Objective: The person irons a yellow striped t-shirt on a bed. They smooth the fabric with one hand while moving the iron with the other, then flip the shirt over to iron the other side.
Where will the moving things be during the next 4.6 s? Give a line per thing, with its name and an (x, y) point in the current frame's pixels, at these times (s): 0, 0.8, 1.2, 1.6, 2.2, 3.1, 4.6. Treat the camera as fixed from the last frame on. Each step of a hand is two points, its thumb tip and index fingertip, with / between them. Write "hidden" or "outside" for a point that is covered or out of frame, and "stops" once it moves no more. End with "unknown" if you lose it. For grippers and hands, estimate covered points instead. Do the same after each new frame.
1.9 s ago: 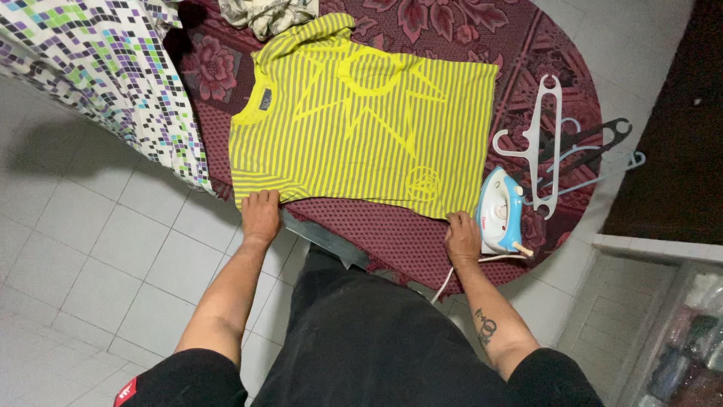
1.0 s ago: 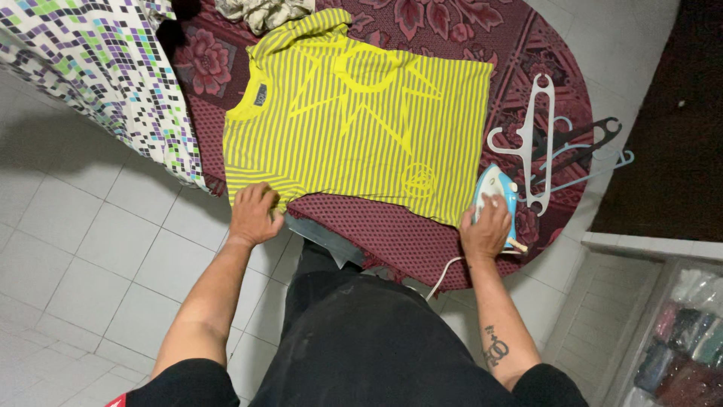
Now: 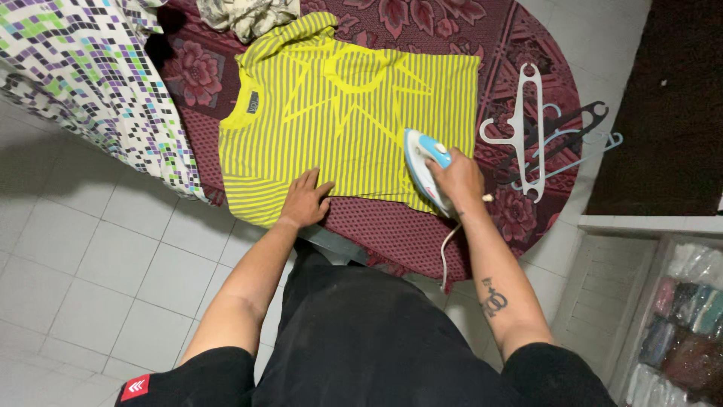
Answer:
blue and white iron: (430, 170) (345, 162) (329, 157) (313, 155) (261, 160) (223, 155) (324, 150)
left hand: (328, 201)/(332, 183) (278, 176)/(261, 148) (258, 179)/(216, 150) (228, 172)/(203, 157) (210, 160)/(201, 168) (200, 168)/(177, 138) (259, 178)/(234, 134)
right hand: (427, 163)/(447, 158) (338, 162)/(345, 149) (321, 155)/(329, 145) (304, 153)/(315, 144) (255, 160)/(260, 146) (219, 155)/(225, 143) (310, 144)/(328, 137)

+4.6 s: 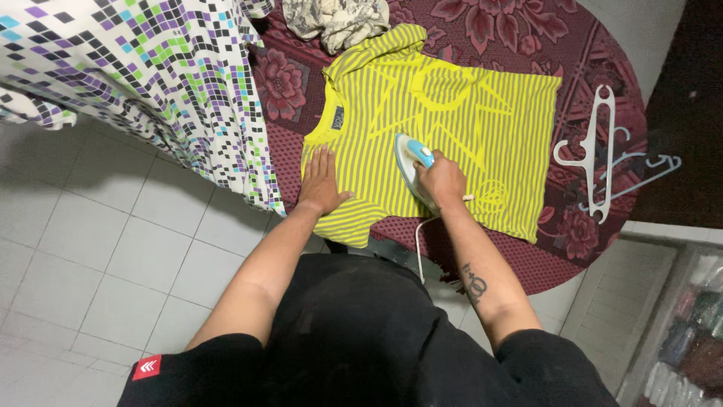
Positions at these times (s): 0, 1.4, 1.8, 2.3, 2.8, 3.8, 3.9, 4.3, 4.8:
blue and white iron: (418, 170) (530, 210) (522, 206) (542, 213) (522, 209) (546, 196) (535, 195) (555, 176) (581, 167)
yellow striped t-shirt: (432, 138) (428, 140) (415, 137) (432, 137) (426, 142) stops
left hand: (351, 195)/(328, 150) (500, 209)/(519, 178) (517, 211)/(529, 202) (534, 221)/(554, 207) (483, 210)/(482, 180) (494, 209)/(471, 174) stops
right hand: (414, 166)/(429, 159) (554, 203)/(558, 206) (545, 226)/(548, 228) (554, 205)/(552, 205) (523, 207)/(532, 202) (547, 198)/(561, 192) (533, 195)/(548, 190) (554, 173)/(570, 174) (580, 158)/(595, 163)

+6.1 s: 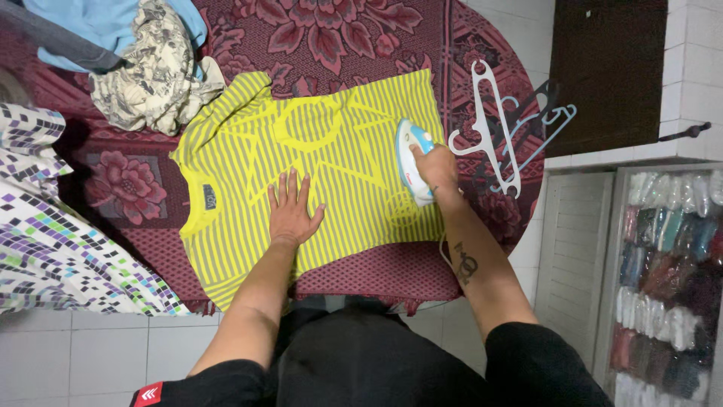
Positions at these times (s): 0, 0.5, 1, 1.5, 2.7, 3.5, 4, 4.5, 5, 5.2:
blue and white iron: (416, 159) (424, 154) (421, 160) (418, 153) (437, 129) (407, 114) (419, 123) (391, 177) (386, 193) (355, 210)
left hand: (324, 206)/(305, 175) (322, 203)/(304, 174) (343, 162)/(330, 138) (408, 84)/(403, 65) (377, 145)/(365, 116) (373, 147)/(358, 117) (340, 137)/(324, 107) (335, 141)/(320, 110) (300, 215)/(283, 185) (287, 224)/(265, 195)
right hand: (413, 148)/(430, 153) (418, 145)/(434, 147) (415, 151)/(429, 151) (414, 147)/(427, 148) (436, 115)/(448, 123) (403, 102)/(417, 107) (415, 111)/(431, 108) (392, 183)/(395, 165) (379, 195)/(390, 182) (348, 205)/(361, 197)

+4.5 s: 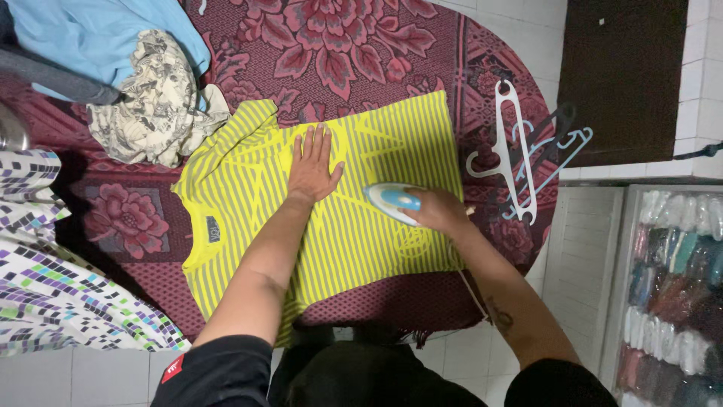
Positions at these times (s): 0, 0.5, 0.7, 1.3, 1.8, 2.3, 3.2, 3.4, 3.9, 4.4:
blue and white iron: (400, 203) (396, 226) (362, 242) (337, 281) (321, 270) (323, 254) (332, 275) (260, 287) (316, 271) (250, 320)
left hand: (342, 164)/(326, 130) (305, 242)/(287, 211) (291, 252)/(268, 221) (266, 274)/(237, 244) (269, 298)/(229, 271) (260, 315)/(224, 281) (229, 317)/(208, 269) (239, 303)/(218, 254) (233, 306)/(212, 246) (225, 313)/(193, 257)
right hand: (401, 211)/(405, 190) (388, 228)/(400, 212) (355, 238)/(368, 227) (334, 288)/(346, 263) (314, 276)/(327, 255) (311, 252)/(327, 241) (323, 267)/(346, 263) (252, 282)/(275, 274) (310, 262)/(331, 258) (245, 332)/(263, 307)

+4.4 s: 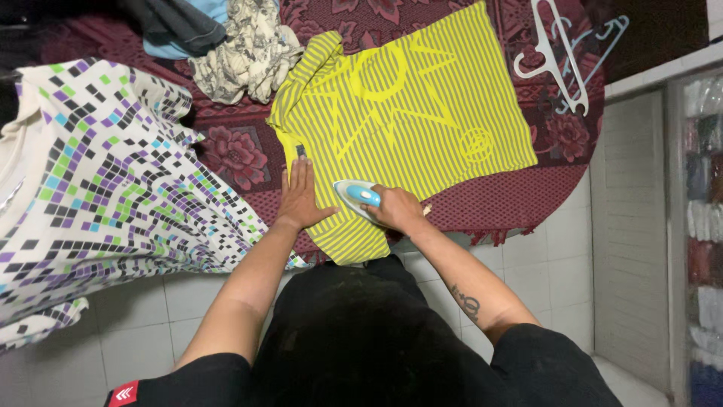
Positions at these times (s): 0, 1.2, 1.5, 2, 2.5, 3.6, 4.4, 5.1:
blue and white iron: (365, 201) (335, 219) (339, 221) (329, 237) (329, 251) (330, 228) (330, 237) (335, 231)
yellow striped t-shirt: (394, 124) (401, 112) (405, 108) (401, 107) (399, 107) (400, 103) (398, 106) (392, 108)
left hand: (337, 211)/(307, 161) (338, 238)/(333, 242) (332, 242)/(334, 246) (332, 246)/(329, 244) (331, 254)/(330, 251) (331, 257)/(334, 257) (326, 259)/(329, 260) (325, 260)/(328, 261)
right hand: (364, 209)/(373, 192) (332, 223)/(338, 203) (335, 229)/(337, 205) (328, 244)/(327, 221) (333, 257)/(328, 237) (344, 230)/(324, 218) (337, 237)/(328, 223) (343, 230)/(337, 215)

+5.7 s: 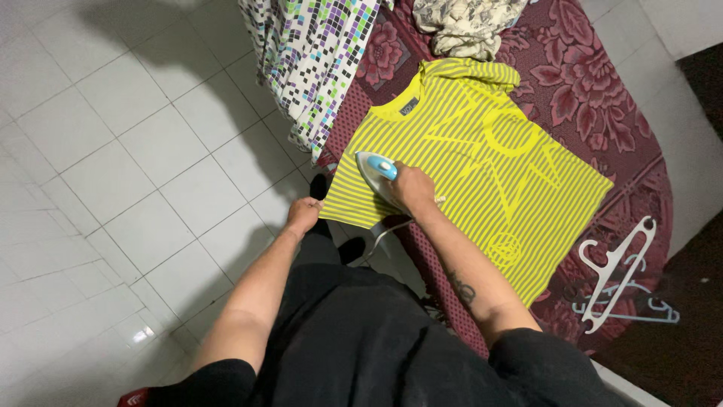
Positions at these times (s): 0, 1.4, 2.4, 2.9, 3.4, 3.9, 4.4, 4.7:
blue and white iron: (383, 179) (513, 259) (510, 255) (542, 254) (536, 229) (584, 239) (576, 237) (599, 241)
yellow striped t-shirt: (474, 176) (482, 196) stops
left hand: (323, 201)/(322, 204) (383, 191)/(377, 188) (447, 225)/(459, 199) (454, 228)/(461, 187) (472, 235)/(472, 188) (471, 235)/(470, 184) (497, 223)/(510, 175) (496, 223)/(510, 174)
right hand: (386, 178)/(394, 170) (519, 253)/(531, 259) (514, 252)/(524, 256) (545, 252)/(551, 253) (539, 224)/(546, 225) (593, 228)/(602, 236) (584, 230)/(590, 236) (610, 234)/(615, 246)

